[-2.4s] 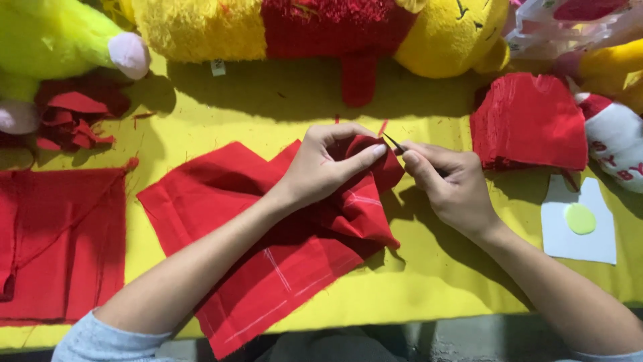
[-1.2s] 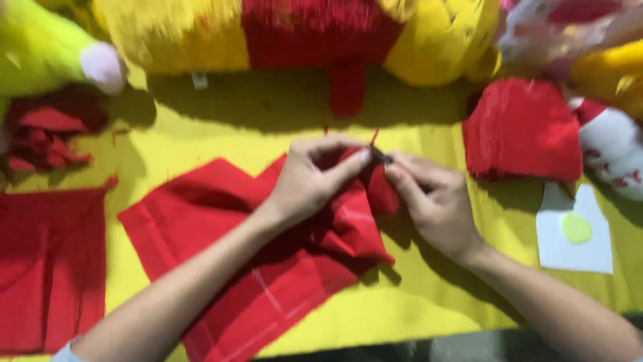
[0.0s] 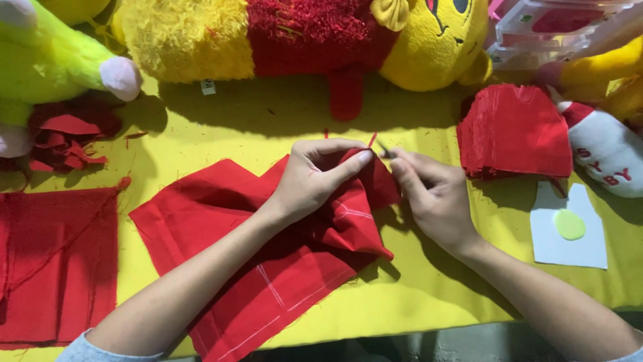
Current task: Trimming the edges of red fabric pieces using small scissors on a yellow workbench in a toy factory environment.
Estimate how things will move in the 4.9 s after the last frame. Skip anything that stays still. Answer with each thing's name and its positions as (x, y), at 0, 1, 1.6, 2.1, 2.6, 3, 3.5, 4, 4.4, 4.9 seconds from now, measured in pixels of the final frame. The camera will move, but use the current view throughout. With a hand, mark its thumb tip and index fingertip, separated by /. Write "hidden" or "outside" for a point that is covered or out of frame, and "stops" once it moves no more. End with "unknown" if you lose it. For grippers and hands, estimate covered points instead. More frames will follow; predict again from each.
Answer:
red fabric piece with white chalk lines: (271, 246) (284, 237) (285, 226) (281, 231) (261, 230) (261, 235) (271, 235) (268, 234) (264, 238) (263, 236)
small black thread snips: (388, 154) (419, 131) (415, 127) (423, 131) (399, 140) (391, 156) (405, 167) (406, 167) (399, 173) (394, 178)
left hand: (368, 157)/(374, 147) (326, 212)/(324, 144) (324, 146)/(325, 118) (339, 196)/(339, 112) (308, 150)/(307, 116) (337, 175)/(338, 131) (358, 182)/(347, 145) (347, 191)/(348, 155) (337, 192)/(339, 149) (336, 196)/(339, 156)
right hand: (392, 160)/(382, 146) (402, 149)/(401, 142) (397, 123)/(403, 110) (400, 117)/(408, 105) (384, 143)/(374, 136) (376, 167)/(366, 151) (388, 173)/(379, 163) (391, 180)/(384, 165) (407, 175)/(385, 171) (404, 176)/(384, 184)

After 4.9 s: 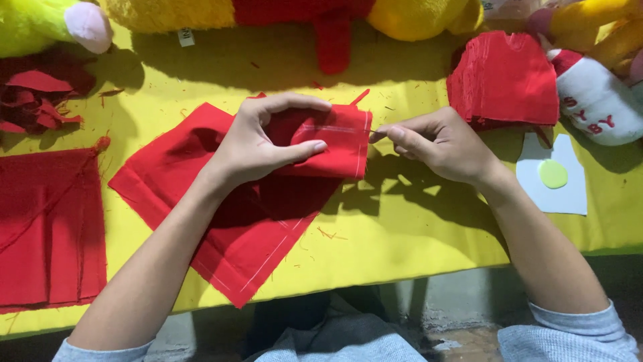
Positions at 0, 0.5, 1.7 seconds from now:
small black thread snips: (384, 133) (379, 141) (372, 143)
right hand: (394, 129)/(374, 139) (384, 148)/(365, 138) (383, 150)/(371, 147)

